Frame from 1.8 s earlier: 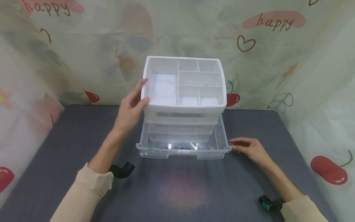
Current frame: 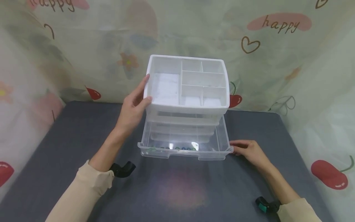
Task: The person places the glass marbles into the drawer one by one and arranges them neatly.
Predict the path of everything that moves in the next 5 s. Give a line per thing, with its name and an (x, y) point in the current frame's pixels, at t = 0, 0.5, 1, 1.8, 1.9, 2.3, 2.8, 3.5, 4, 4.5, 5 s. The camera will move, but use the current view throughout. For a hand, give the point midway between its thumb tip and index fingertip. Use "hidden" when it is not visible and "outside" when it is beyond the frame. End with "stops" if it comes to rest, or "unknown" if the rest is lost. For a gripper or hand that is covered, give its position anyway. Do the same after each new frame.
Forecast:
clear green glass marble: hidden (231, 138) (230, 130) (227, 119) (226, 119) (217, 116) (201, 116) (183, 122) (180, 128) (180, 129) (177, 133)
right hand: (227, 144) (229, 136) (229, 129) (225, 120) (224, 119) (215, 118) (199, 118) (182, 125) (179, 129) stops

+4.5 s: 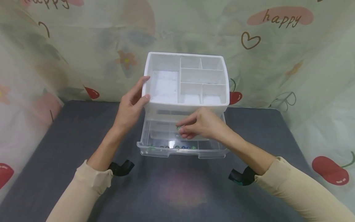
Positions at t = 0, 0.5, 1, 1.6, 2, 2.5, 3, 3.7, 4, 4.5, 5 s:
clear green glass marble: (179, 128) (177, 132) (183, 144) stops
right hand: (179, 129) (179, 130) (182, 126) (205, 119) (218, 120) (230, 126) (229, 135) (225, 146) (225, 150) (224, 151) (223, 154)

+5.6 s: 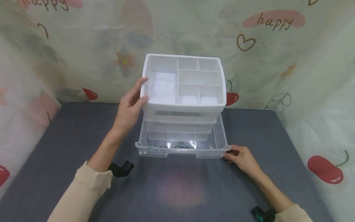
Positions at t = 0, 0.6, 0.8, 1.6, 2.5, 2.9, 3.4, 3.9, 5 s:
amber glass marble: hidden (229, 142) (228, 139) (226, 124) (206, 118) (192, 118) (181, 122) (177, 126) (177, 133)
right hand: (221, 152) (224, 142) (225, 138) (225, 125) (205, 120) (192, 120) (180, 124) (176, 127) (176, 134)

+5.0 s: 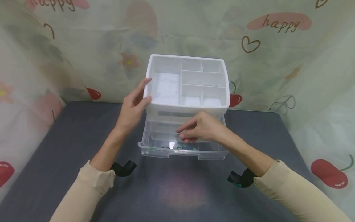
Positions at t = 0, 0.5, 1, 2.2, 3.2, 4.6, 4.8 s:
amber glass marble: (180, 134) (183, 145) stops
right hand: (179, 135) (180, 132) (185, 127) (190, 157) (181, 159) (179, 146) (179, 144)

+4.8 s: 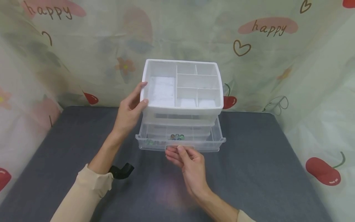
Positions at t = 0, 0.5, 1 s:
clear plastic drawer: (180, 133) (181, 129) (181, 125)
right hand: (175, 145) (176, 138) (175, 129)

